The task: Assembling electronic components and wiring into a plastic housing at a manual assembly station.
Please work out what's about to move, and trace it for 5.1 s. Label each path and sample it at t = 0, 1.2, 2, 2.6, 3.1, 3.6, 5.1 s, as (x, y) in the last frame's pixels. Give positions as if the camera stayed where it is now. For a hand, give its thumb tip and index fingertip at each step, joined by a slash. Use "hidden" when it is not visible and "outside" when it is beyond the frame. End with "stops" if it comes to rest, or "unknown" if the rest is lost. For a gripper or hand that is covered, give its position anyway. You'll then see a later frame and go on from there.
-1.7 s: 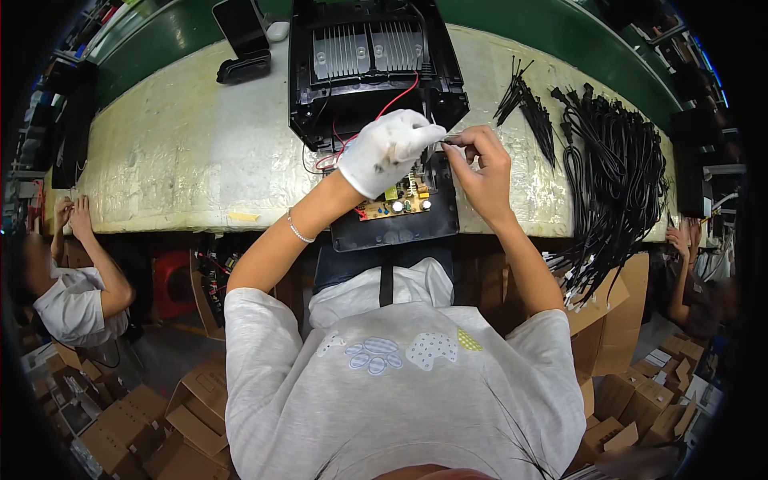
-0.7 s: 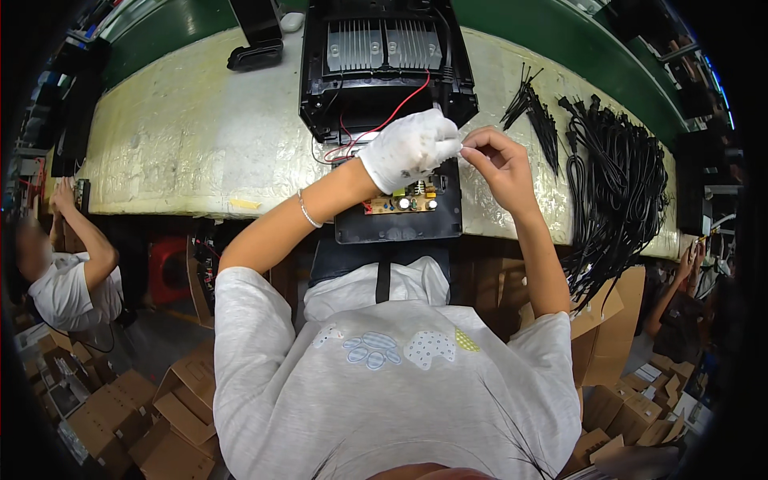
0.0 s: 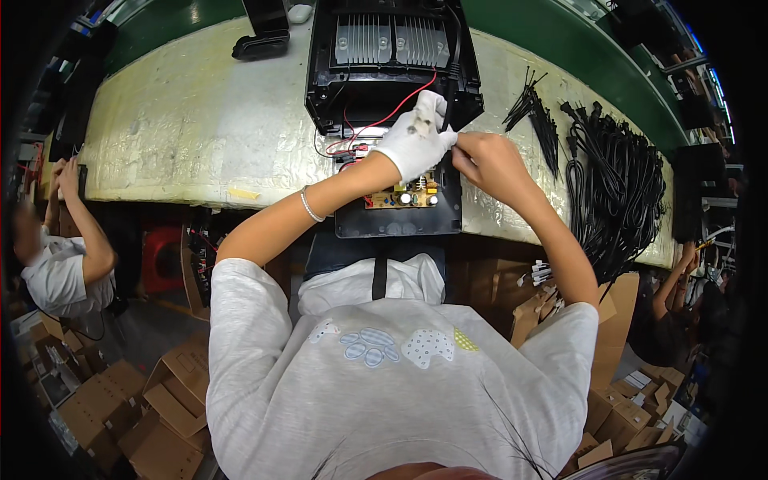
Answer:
black plastic housing: (391, 58) (391, 58) (391, 58) (391, 58) (391, 58) (391, 58) (382, 44)
black panel with circuit board: (398, 198) (415, 202) (429, 182) (438, 188) (436, 186) (434, 185) hidden
black power cord: (456, 26) hidden hidden hidden hidden hidden outside
left hand: (456, 136)/(438, 112) (385, 235)/(366, 209) (377, 170)/(380, 145) (379, 163)/(380, 145) (375, 164)/(382, 148) (379, 162)/(384, 147) (365, 89)/(299, 4)
right hand: (456, 156)/(467, 155) (387, 136)/(395, 123) (412, 128)/(384, 97) (404, 121)/(373, 102) (406, 124)/(387, 109) (396, 133)/(401, 127) outside/(423, 11)

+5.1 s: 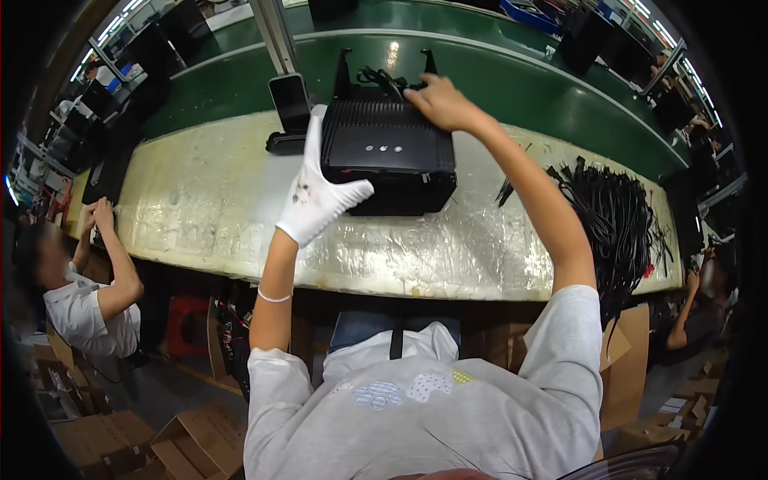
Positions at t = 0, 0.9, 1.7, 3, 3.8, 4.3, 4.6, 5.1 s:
black plastic housing: (388, 146) (436, 63) (518, 133) stops
black plastic housing: (110, 162) (110, 162) (110, 162) (176, 185) (317, 293) (396, 190) (397, 150) (405, 158)
left hand: (378, 187)/(321, 114) (429, 47)/(407, 38) (352, 52)/(389, 56) (177, 229)/(159, 234) (322, 363)/(311, 347) (353, 264)/(348, 237) (327, 161)/(314, 130) (346, 288)/(358, 282)
right hand: (405, 96)/(417, 106) (483, 88)/(485, 84) (394, 108)/(402, 102) (325, 245)/(325, 234) (420, 326)/(415, 299) (461, 255)/(459, 246) (467, 140)/(466, 115) (491, 280)/(476, 262)

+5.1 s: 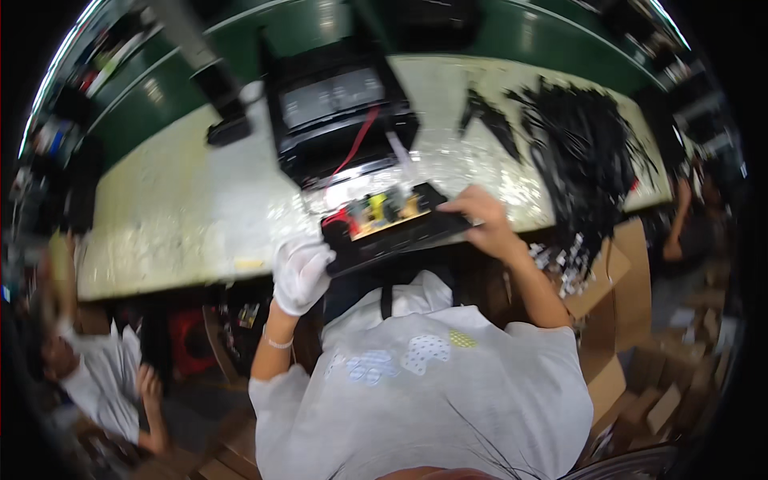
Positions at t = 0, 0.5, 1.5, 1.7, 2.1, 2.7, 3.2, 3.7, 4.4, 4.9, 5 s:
black power cord: hidden hidden (325, 110) (324, 110) (364, 103) (373, 100) (292, 84) (315, 59) stops
black zip tie: hidden hidden hidden hidden hidden hidden hidden hidden (485, 134) (432, 146) (422, 150)
left hand: (318, 264)/(327, 255) (339, 271)/(326, 248) (243, 10)/(256, 12) (240, 9)/(252, 15) outside (237, 3)/outside (227, 48)/(260, 24) (367, 147)/(351, 126) (393, 172)/(393, 175) (398, 172)/(406, 159) (398, 167)/(398, 161)
right hand: (468, 221)/(446, 205) (543, 166)/(556, 164) (432, 192)/(404, 202) (433, 194)/(413, 200) (413, 183)/(412, 175) (413, 189)/(412, 186) (413, 198)/(413, 190) (511, 140)/(513, 138) (498, 138)/(497, 133) (432, 142)/(431, 141) (418, 150)/(417, 148)

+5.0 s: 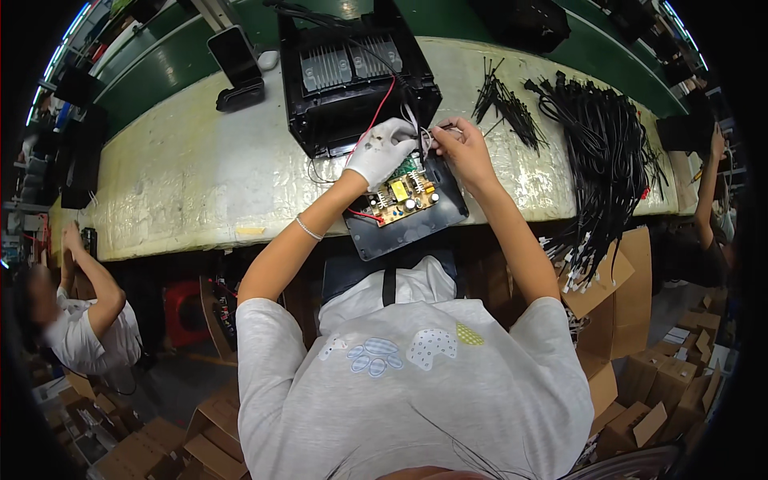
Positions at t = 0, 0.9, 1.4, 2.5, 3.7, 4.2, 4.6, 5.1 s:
black zip tie: (439, 130) (423, 139) (438, 137) (446, 136) (445, 127) (441, 129) (441, 127) hidden
left hand: (414, 143)/(414, 138) (415, 135)/(415, 133) (404, 148)/(430, 132) (425, 149)/(440, 136) (427, 133)/(425, 114) (437, 128)/(416, 115) (437, 130)/(414, 111) (378, 253)/(375, 243)
right hand: (436, 129)/(435, 127) (428, 147)/(427, 140) (442, 143)/(444, 139) (446, 141)/(444, 138) (457, 128)/(466, 140) (447, 140)/(456, 134) (457, 143)/(466, 137) (373, 140)/(332, 151)

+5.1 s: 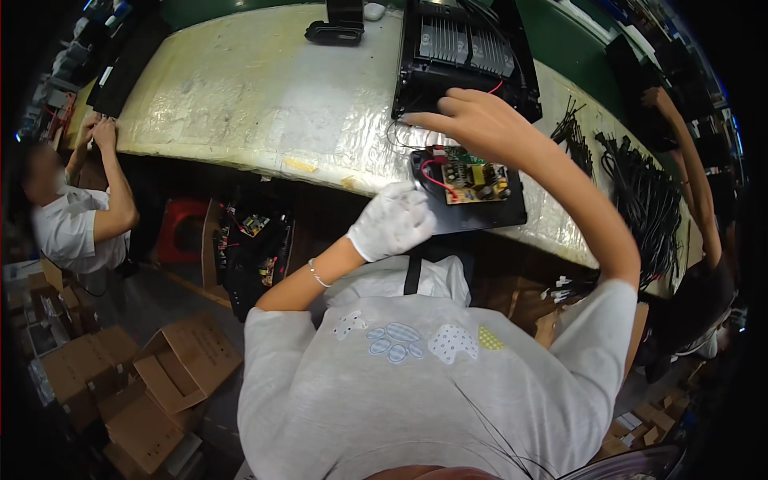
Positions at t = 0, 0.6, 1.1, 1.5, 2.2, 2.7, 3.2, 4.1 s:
black panel with circuit board: (469, 188) (477, 183) (489, 185) (491, 183) (503, 180) (500, 183) stops
left hand: (422, 232)/(424, 222) (451, 197)/(443, 139) (455, 168)/(451, 138) (460, 154)/(462, 126) (456, 152)/(455, 132) (452, 154)/(453, 135) (456, 155)/(457, 139) (447, 156)/(456, 140)
right hand: (462, 126)/(421, 118) (462, 135)/(478, 121) (483, 127)/(463, 92) (491, 130)/(485, 119) (487, 131)/(484, 121) (496, 131)/(494, 121) (486, 137)/(478, 126) (485, 145)/(482, 136)

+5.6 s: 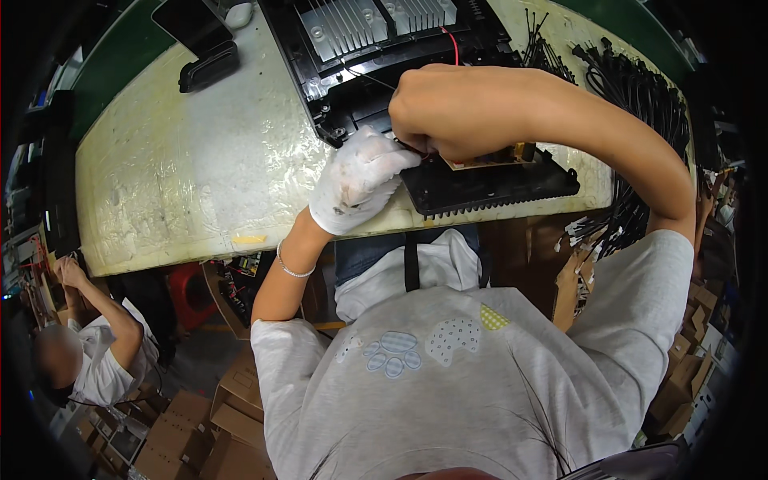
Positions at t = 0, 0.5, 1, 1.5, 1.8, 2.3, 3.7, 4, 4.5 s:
black plastic housing: (386, 46) (386, 46) (386, 46) (386, 46) (386, 46) (386, 46) outside outside outside
left hand: (392, 170)/(416, 160) (389, 168)/(410, 160) (399, 169)/(414, 153) (399, 171)/(411, 156) (399, 185)/(420, 169) (397, 182)/(415, 167) outside outside (106, 214)/(83, 237)
right hand: (451, 142)/(447, 138) (454, 142)/(453, 137) (442, 141)/(435, 135) (452, 145)/(444, 138) (453, 149)/(443, 142) (437, 125)/(428, 115) (483, 27)/outside outside (395, 97)/(376, 66)

